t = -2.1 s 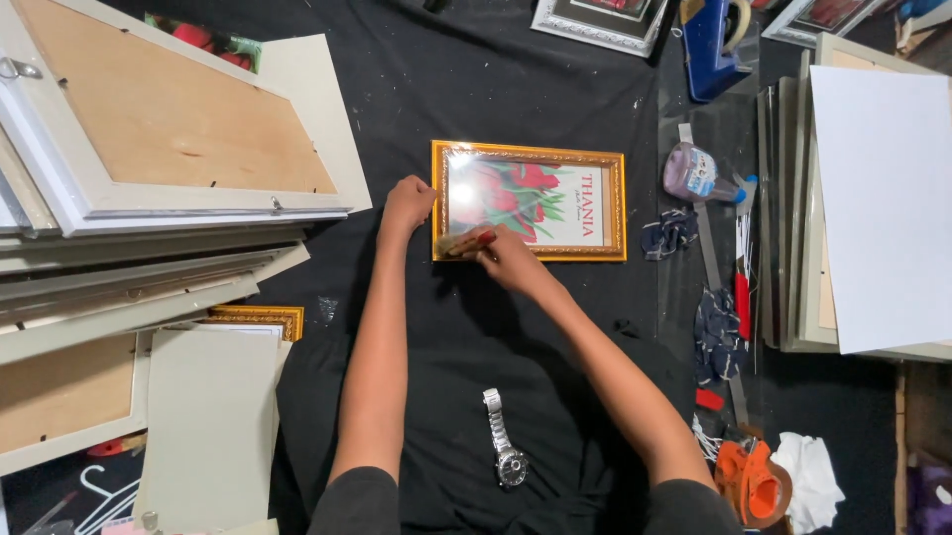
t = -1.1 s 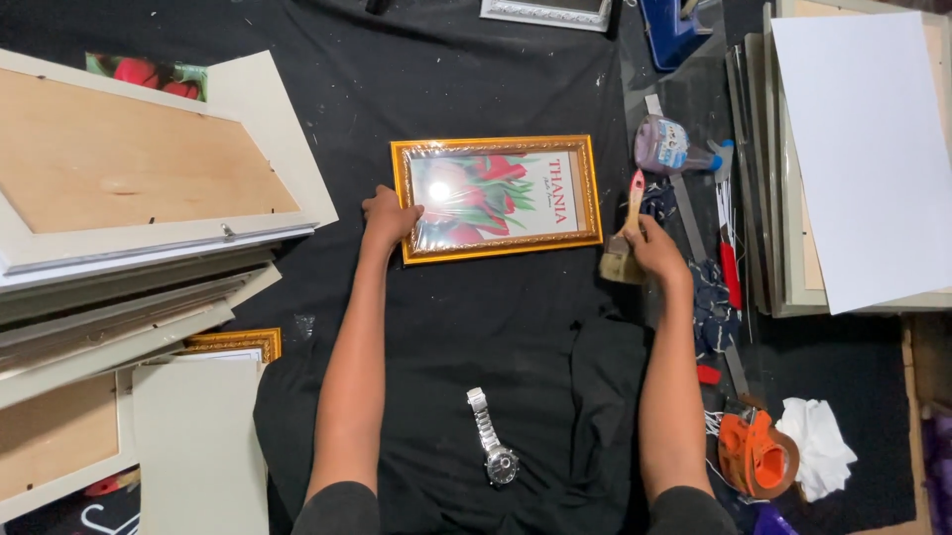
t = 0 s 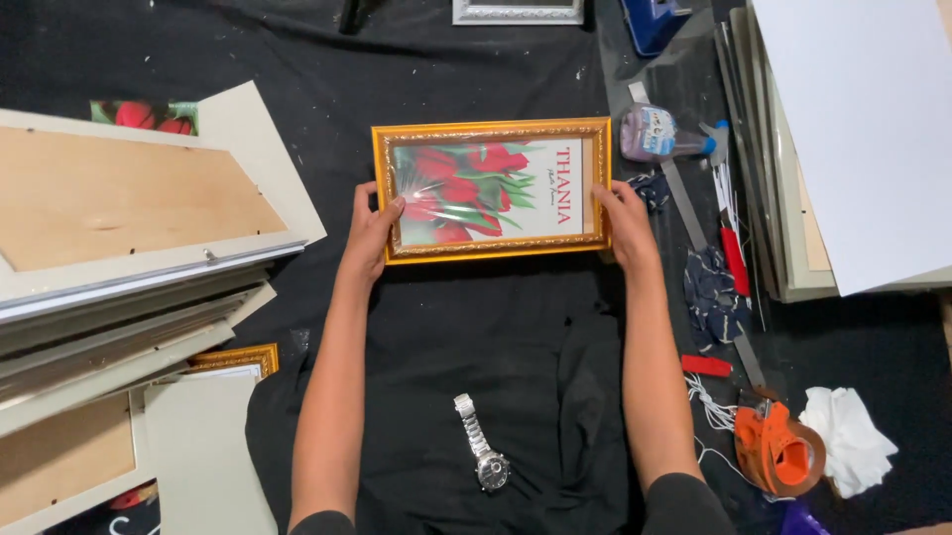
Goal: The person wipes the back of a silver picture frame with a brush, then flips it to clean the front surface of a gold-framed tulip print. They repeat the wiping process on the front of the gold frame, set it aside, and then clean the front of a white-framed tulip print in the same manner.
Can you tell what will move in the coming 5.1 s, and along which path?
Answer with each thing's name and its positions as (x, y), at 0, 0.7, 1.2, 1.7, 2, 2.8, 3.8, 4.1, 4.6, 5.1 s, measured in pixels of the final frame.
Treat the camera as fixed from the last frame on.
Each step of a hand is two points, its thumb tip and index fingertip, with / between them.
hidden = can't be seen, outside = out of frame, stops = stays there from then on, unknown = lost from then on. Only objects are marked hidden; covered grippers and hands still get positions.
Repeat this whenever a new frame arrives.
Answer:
gold-framed tulip print: (492, 190) (863, 320) outside (942, 400) (929, 372) (894, 347) stops
white-framed tulip print: (131, 199) (131, 199) (131, 199) (131, 199) (131, 199) (131, 199) (131, 199) (310, 124) (322, 51) (366, 77)
left hand: (404, 197)/(389, 186) (626, 322)/(602, 303) (813, 389)/(787, 368) (778, 394)/(764, 368) (806, 388)/(780, 360) (574, 309)/(574, 304) (212, 264)/(223, 213) (189, 262)/(210, 221) (188, 219)/(184, 207) (242, 134)/(175, 119)
right hand: (593, 186)/(597, 182) (919, 375)/(888, 332) outside (904, 405)/(901, 419) (885, 376)/(886, 389) (589, 298)/(581, 290) (282, 239)/(290, 197) (242, 225)/(213, 208) (305, 157)/(298, 107) (376, 69)/(381, 41)

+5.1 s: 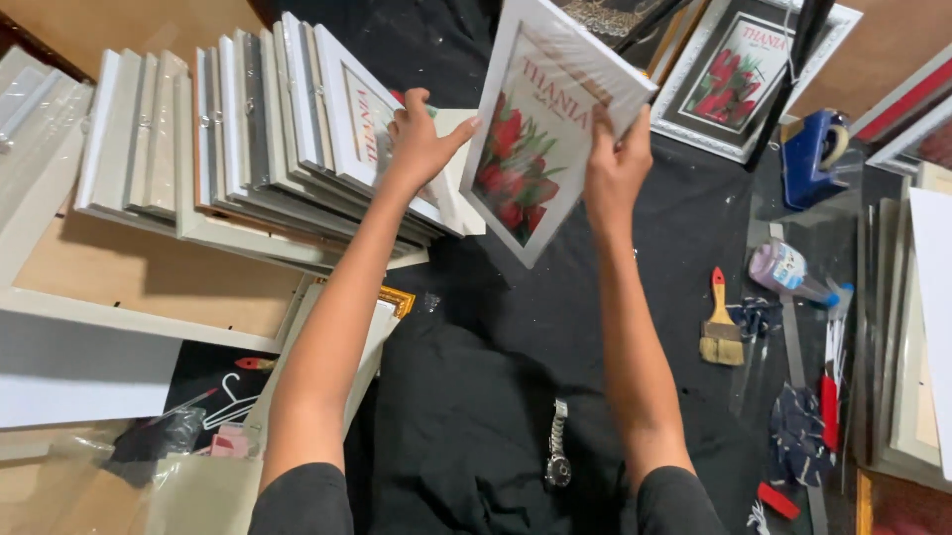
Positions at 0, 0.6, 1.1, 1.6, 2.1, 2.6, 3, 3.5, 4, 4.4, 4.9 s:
paintbrush with red-tipped wooden handle: (720, 324) (720, 324) (720, 324) (720, 324) (720, 324) (712, 316) (720, 234) (681, 311) (689, 273) (690, 288) (660, 301)
white-framed tulip print: (547, 128) (652, 215) (611, 258) (605, 260) (609, 262) (613, 262) (615, 262) (610, 260) (614, 258) (612, 252) (613, 246)
left hand: (477, 122)/(431, 100) (539, 195)/(519, 199) (517, 217)/(514, 235) (530, 238)/(514, 224) (530, 253)/(513, 227) (531, 254)/(513, 232) (520, 260)/(511, 227) (520, 256)/(510, 227) (522, 256)/(513, 227) (522, 252)/(513, 223) (523, 256)/(511, 232)
right hand: (602, 110)/(609, 96) (742, 256)/(745, 248) (679, 312)/(684, 314) (670, 319)/(676, 320) (677, 312)/(682, 323) (707, 301)/(718, 304) (714, 233)/(718, 232) (677, 308)/(675, 313) (685, 279)/(680, 274) (680, 287)/(691, 279) (654, 302)/(658, 300)

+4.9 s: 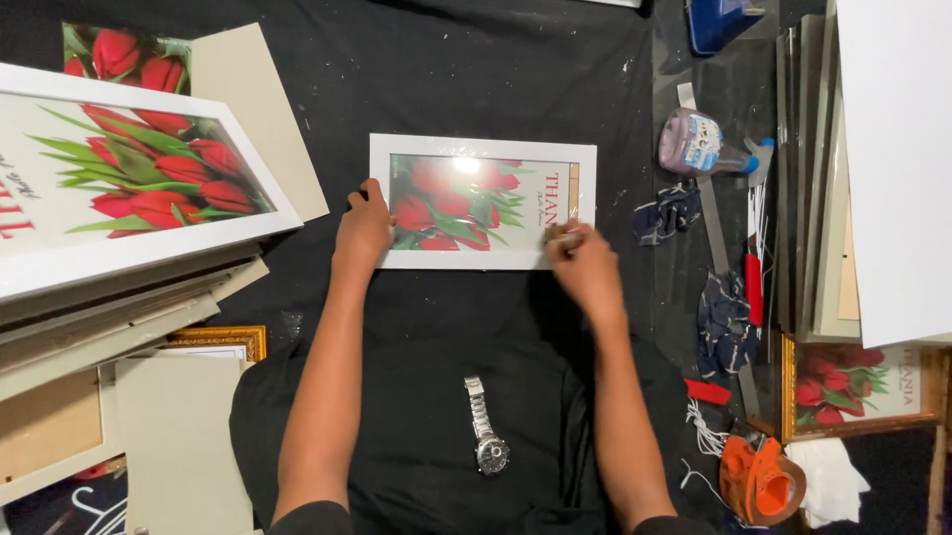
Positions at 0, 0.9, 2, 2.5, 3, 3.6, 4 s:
paintbrush with red-tipped wooden handle: (562, 238) (448, 265) (626, 208) (479, 247) (561, 210) (619, 208) (461, 248)
right hand: (555, 243)/(560, 235) (436, 276)/(432, 258) (619, 210)/(629, 199) (463, 245)/(467, 239) (560, 210)/(560, 196) (613, 205)/(620, 195) (473, 267)/(461, 237)

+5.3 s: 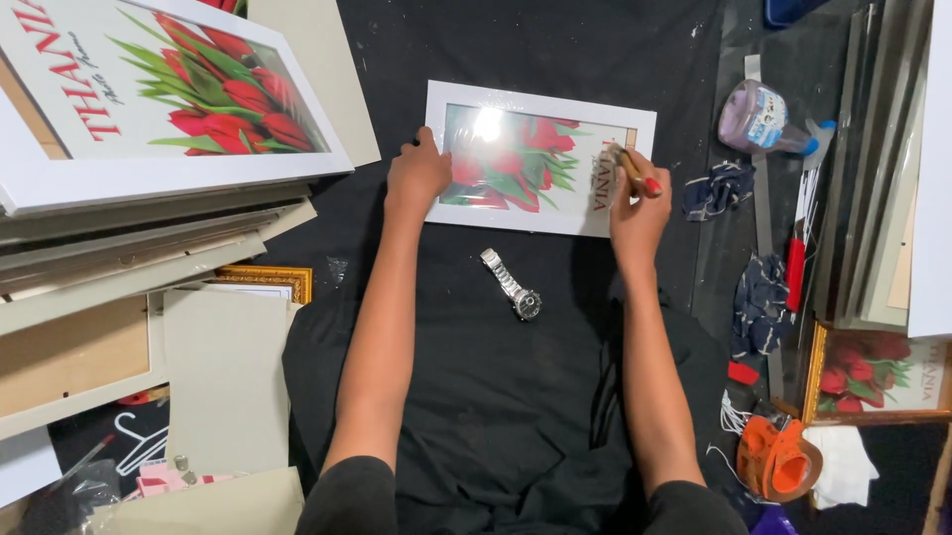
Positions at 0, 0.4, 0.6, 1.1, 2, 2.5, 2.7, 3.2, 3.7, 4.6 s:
paintbrush with red-tipped wooden handle: (631, 169) (458, 251) (527, 207) (487, 217) (447, 234) (496, 97) (431, 188) (490, 62) (443, 223) (507, 227)
left hand: (445, 154)/(420, 140) (444, 155)/(417, 136) (438, 152)/(417, 135) (429, 145)/(421, 139) (424, 152)/(417, 135) (423, 150)/(417, 135) (406, 140)/(398, 123) (410, 84)/(414, 123) (414, 84)/(414, 129) (454, 117)/(414, 121)
right hand: (626, 172)/(632, 152) (450, 261)/(441, 240) (513, 203)/(516, 197) (499, 241)/(476, 198) (425, 249)/(412, 235) (500, 115)/(482, 75) (441, 215)/(412, 190) (481, 68)/(480, 49) (451, 242)/(433, 225) (485, 232)/(502, 232)

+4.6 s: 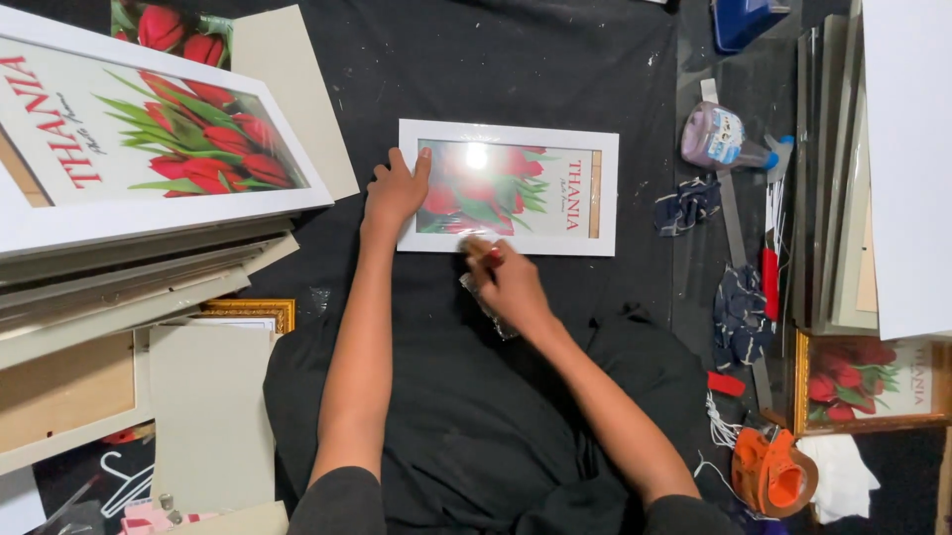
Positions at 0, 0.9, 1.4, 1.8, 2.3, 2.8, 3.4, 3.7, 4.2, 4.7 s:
paintbrush with red-tipped wooden handle: (480, 251) (493, 252) (580, 226) (561, 232) (546, 232) (634, 201) (627, 187) (612, 150) (573, 131) (445, 175)
left hand: (426, 151)/(391, 155) (433, 158)/(394, 158) (437, 159)/(401, 166) (437, 160)/(397, 161) (438, 163)/(400, 165) (441, 163)/(401, 167) (437, 165)/(396, 160) (413, 163)/(395, 158) (392, 173)/(392, 155) (392, 174)/(401, 170)
right hand: (458, 257)/(476, 256) (477, 258)/(481, 249) (582, 229)/(592, 226) (547, 220)/(552, 242) (530, 236)/(535, 223) (626, 204)/(633, 193) (623, 180)/(629, 176) (611, 164)/(612, 139) (572, 133)/(569, 115) (435, 180)/(430, 166)

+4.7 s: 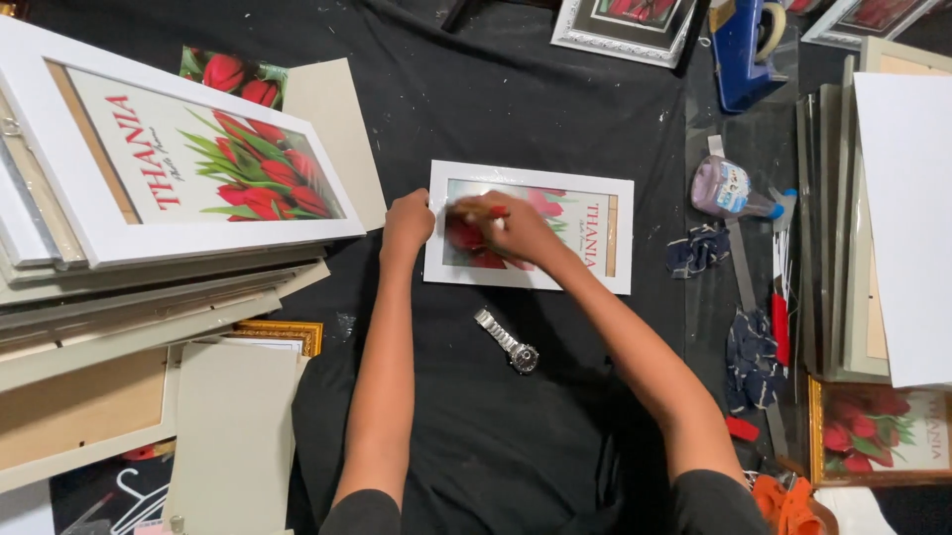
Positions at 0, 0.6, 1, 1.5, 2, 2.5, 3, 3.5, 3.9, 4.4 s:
paintbrush with red-tipped wooden handle: (474, 213) (454, 281) (499, 188) (616, 251) (477, 278) (604, 258) (477, 234) (632, 204) (565, 166) (464, 160)
left hand: (420, 210)/(427, 207) (415, 210)/(421, 206) (418, 209)/(424, 206) (424, 212)/(422, 200) (429, 210)/(425, 203) (449, 189)/(428, 202) (441, 181)/(432, 203) (441, 167)/(434, 198) (437, 166)/(439, 205) (419, 162)/(414, 197)
right hand: (465, 217)/(461, 204) (471, 301)/(444, 285) (495, 209)/(479, 184) (604, 249)/(604, 233) (474, 296)/(471, 257) (594, 255)/(601, 239) (458, 240)/(459, 219) (631, 199)/(638, 184) (557, 172)/(561, 154) (453, 169)/(444, 155)

